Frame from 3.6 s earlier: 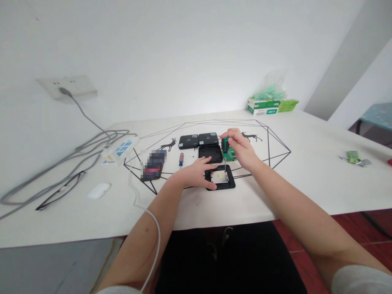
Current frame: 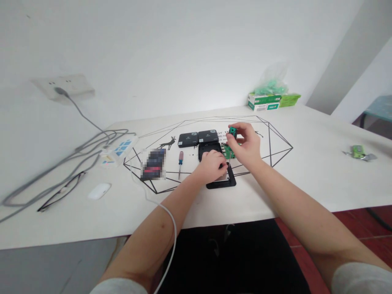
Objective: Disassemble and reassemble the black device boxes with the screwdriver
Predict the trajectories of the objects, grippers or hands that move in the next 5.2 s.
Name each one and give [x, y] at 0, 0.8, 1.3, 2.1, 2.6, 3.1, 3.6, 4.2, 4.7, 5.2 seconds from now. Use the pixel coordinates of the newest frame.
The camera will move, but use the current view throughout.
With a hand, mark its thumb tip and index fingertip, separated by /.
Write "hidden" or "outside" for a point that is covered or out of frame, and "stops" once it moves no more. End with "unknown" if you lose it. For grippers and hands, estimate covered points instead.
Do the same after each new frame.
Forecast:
green and black screwdriver: [231, 141] [229, 146] [225, 150] stops
left hand: [226, 166]/[224, 169] [222, 184]/[222, 168] [220, 183]/[217, 175] stops
right hand: [228, 137]/[230, 128] [225, 143]/[227, 134] [221, 148]/[221, 140] [221, 149]/[221, 141] [218, 151]/[225, 143] [228, 144]/[225, 144] [226, 147]/[227, 141] [228, 142]/[227, 143] [226, 146]/[226, 142] [228, 142]/[226, 143]

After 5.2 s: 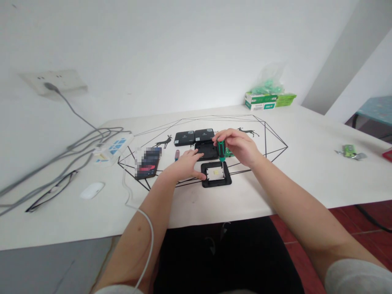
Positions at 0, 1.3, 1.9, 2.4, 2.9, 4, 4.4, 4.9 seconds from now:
green and black screwdriver: [222, 152] [224, 149] [219, 147] [219, 146] [226, 137] [229, 136] [230, 135] [238, 135]
left hand: [205, 179]/[203, 155] [205, 179]/[204, 155] [205, 179]/[204, 156] [205, 179]/[204, 156] [211, 169]/[213, 162] [191, 150]/[192, 154] [186, 152]/[188, 151] [184, 153]/[186, 153]
right hand: [223, 141]/[221, 142] [220, 141]/[221, 136] [216, 144]/[214, 132] [213, 146]/[212, 133] [222, 133]/[226, 124] [228, 128]/[235, 121] [229, 128]/[236, 120] [234, 138]/[232, 131]

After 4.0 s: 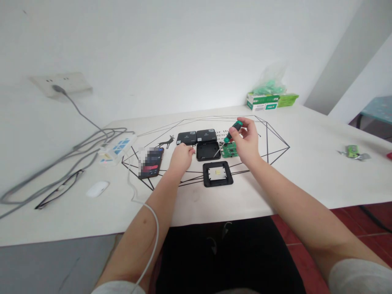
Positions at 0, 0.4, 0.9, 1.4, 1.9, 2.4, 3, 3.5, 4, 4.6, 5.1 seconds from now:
green and black screwdriver: [230, 136] [232, 135] [239, 135] [241, 139] [247, 140] [248, 141] stops
silver metal plate: [217, 173] [217, 173] [217, 173] [217, 173] [217, 173] [217, 173] [217, 171] [217, 172] [222, 166] [238, 165] [236, 168]
left hand: [193, 149]/[194, 153] [188, 152]/[189, 151] [186, 153]/[188, 153] [188, 154]/[190, 156] [188, 152]/[190, 150] [216, 182]/[212, 174] [215, 181]/[213, 170] [215, 182]/[215, 169] [214, 181]/[212, 172] [210, 168]/[207, 166] [195, 154]/[195, 157]
right hand: [230, 128]/[237, 121] [231, 128]/[237, 120] [235, 138]/[233, 132] [238, 143]/[236, 138] [246, 143]/[245, 138] [242, 139]/[245, 135] [219, 165]/[219, 166] [221, 168]/[220, 170] [222, 164]/[224, 161] [239, 164]/[241, 162] [235, 158]/[233, 160]

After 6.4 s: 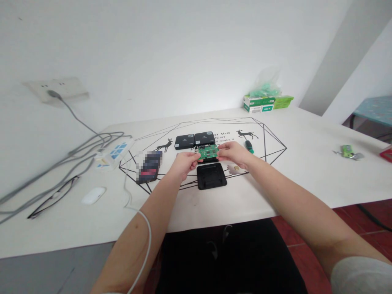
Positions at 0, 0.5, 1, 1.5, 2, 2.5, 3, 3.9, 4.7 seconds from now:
silver metal plate: [235, 169] [235, 169] [235, 169] [235, 169] [235, 169] [235, 169] [235, 169] [234, 169] [228, 155]
right hand: [215, 155]/[218, 149] [215, 156]/[217, 151] [214, 155]/[215, 151] [213, 155]/[214, 152] [214, 155]/[216, 151] [217, 156]/[219, 154] [217, 157]/[216, 157] [240, 180]/[237, 166] [228, 165]/[225, 160]

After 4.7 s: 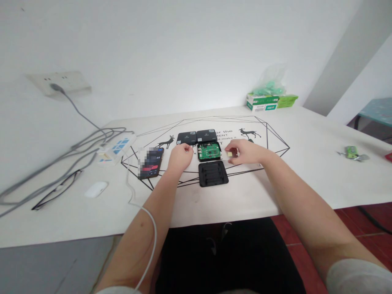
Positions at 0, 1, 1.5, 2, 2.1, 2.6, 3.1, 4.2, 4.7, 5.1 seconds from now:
green and black screwdriver: [251, 141] [251, 141] [250, 143] [229, 137] [225, 137] [225, 137] [224, 137] [199, 151] stops
silver metal plate: [231, 154] [212, 173] stops
left hand: [190, 149]/[192, 151] [185, 155]/[188, 154] [190, 153]/[189, 155] [207, 153]/[206, 157] [211, 155]/[209, 158] [213, 157]/[211, 161] [215, 159]/[210, 163] [205, 171]/[206, 171] [205, 171]/[206, 172] [206, 174]/[207, 175]
right hand: [230, 163]/[227, 158] [213, 171]/[211, 162] [247, 148]/[251, 142] [228, 134]/[232, 126] [226, 132]/[231, 124] [227, 131]/[233, 122] [223, 134]/[232, 122] [200, 154]/[193, 140] stops

